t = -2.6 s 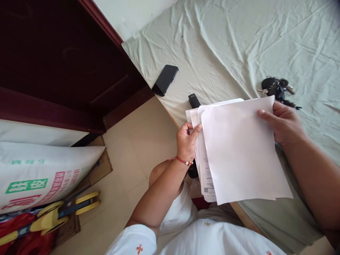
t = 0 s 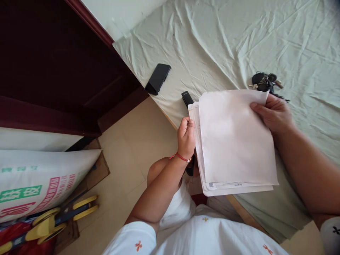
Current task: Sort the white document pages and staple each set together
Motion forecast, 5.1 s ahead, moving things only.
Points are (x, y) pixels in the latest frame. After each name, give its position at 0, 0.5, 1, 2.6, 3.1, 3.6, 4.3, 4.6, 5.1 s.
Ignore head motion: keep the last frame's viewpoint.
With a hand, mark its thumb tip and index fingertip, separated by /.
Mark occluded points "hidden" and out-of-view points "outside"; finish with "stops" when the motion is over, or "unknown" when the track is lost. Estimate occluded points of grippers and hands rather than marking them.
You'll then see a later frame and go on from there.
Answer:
stack of white document pages: (229, 149) (231, 149) (226, 147) (222, 145) (215, 145) (225, 147) (229, 145) (229, 146) (242, 164)
white sheets with blank backs: (237, 138) (237, 139) (236, 138) hidden (257, 140) (233, 142) (229, 143) (229, 146) hidden
left hand: (192, 119)/(194, 124) (194, 118)/(195, 125) (190, 118)/(190, 126) (189, 116)/(189, 127) (189, 116)/(191, 126) (190, 117)/(190, 127) (194, 118)/(191, 129) (194, 120)/(190, 130) (210, 133)/(206, 142)

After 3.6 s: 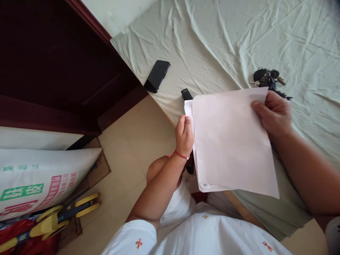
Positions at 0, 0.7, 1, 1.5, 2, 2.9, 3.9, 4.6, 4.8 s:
stack of white document pages: (226, 145) (230, 143) (230, 145) (243, 163) (246, 169) (251, 175) stops
left hand: (190, 115)/(190, 126) (194, 116)/(191, 127) (194, 118)/(190, 129) (211, 131)/(206, 140) (213, 130)/(211, 135) (223, 134)/(218, 142) (222, 130)/(215, 130) (219, 130)/(215, 132) (213, 133)/(214, 135)
right hand: (250, 103)/(251, 97) (247, 106)/(246, 101) (244, 106)/(251, 93) (240, 115)/(234, 103) (236, 120)/(231, 122) (231, 123)/(227, 125) (227, 127)/(225, 128) (226, 131)/(225, 134) (225, 132)/(223, 135)

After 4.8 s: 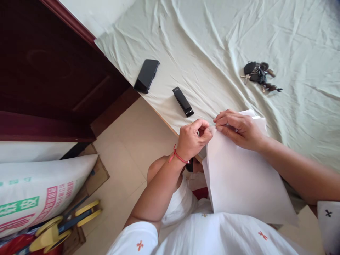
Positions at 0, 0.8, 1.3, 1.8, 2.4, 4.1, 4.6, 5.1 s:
stack of white document pages: (246, 171) (247, 172) (247, 171) (246, 170) (224, 147) hidden (211, 127) (224, 144)
left hand: (207, 130)/(208, 132) (209, 135)/(211, 130) (210, 129)/(209, 132) (223, 133)/(215, 136) unknown
right hand: (219, 129)/(217, 132) (220, 127)/(218, 131) (220, 127)/(219, 131) (223, 121)/(220, 125) (236, 105)/(235, 100) unknown

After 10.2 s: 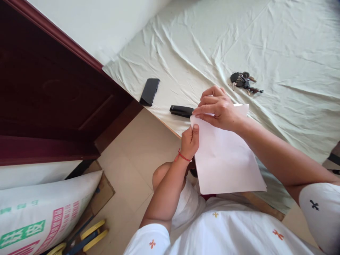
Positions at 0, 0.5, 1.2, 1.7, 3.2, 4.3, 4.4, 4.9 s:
left hand: (197, 125)/(194, 137) (197, 124)/(194, 137) (197, 124)/(195, 137) (199, 125)/(196, 136) (196, 122)/(198, 124) stops
right hand: (196, 114)/(192, 115) (198, 116)/(193, 118) (198, 117)/(194, 117) (199, 119)/(195, 119) (202, 113)/(201, 116) stops

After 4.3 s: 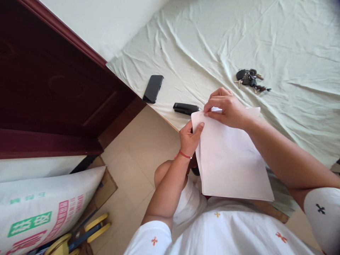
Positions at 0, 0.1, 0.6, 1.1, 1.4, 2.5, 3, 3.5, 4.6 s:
stack of white document pages: (233, 154) (233, 154) (232, 153) (234, 154) (233, 153) (230, 151) (230, 149) (223, 135) (232, 130)
left hand: (203, 123)/(203, 124) (204, 122)/(202, 123) (204, 123)/(203, 122) (205, 123)/(204, 123) (199, 121)/(203, 125) (197, 121)/(202, 115) (197, 120)/(204, 123) (182, 117)/(192, 116) (185, 111)/(183, 113)
right hand: (206, 113)/(206, 115) (207, 112)/(207, 115) (207, 111)/(205, 114) (205, 113)/(204, 114) (203, 113)/(203, 115) (197, 113)/(197, 118) (190, 113)/(198, 118) (231, 103)/(231, 95) (238, 118)/(244, 124)

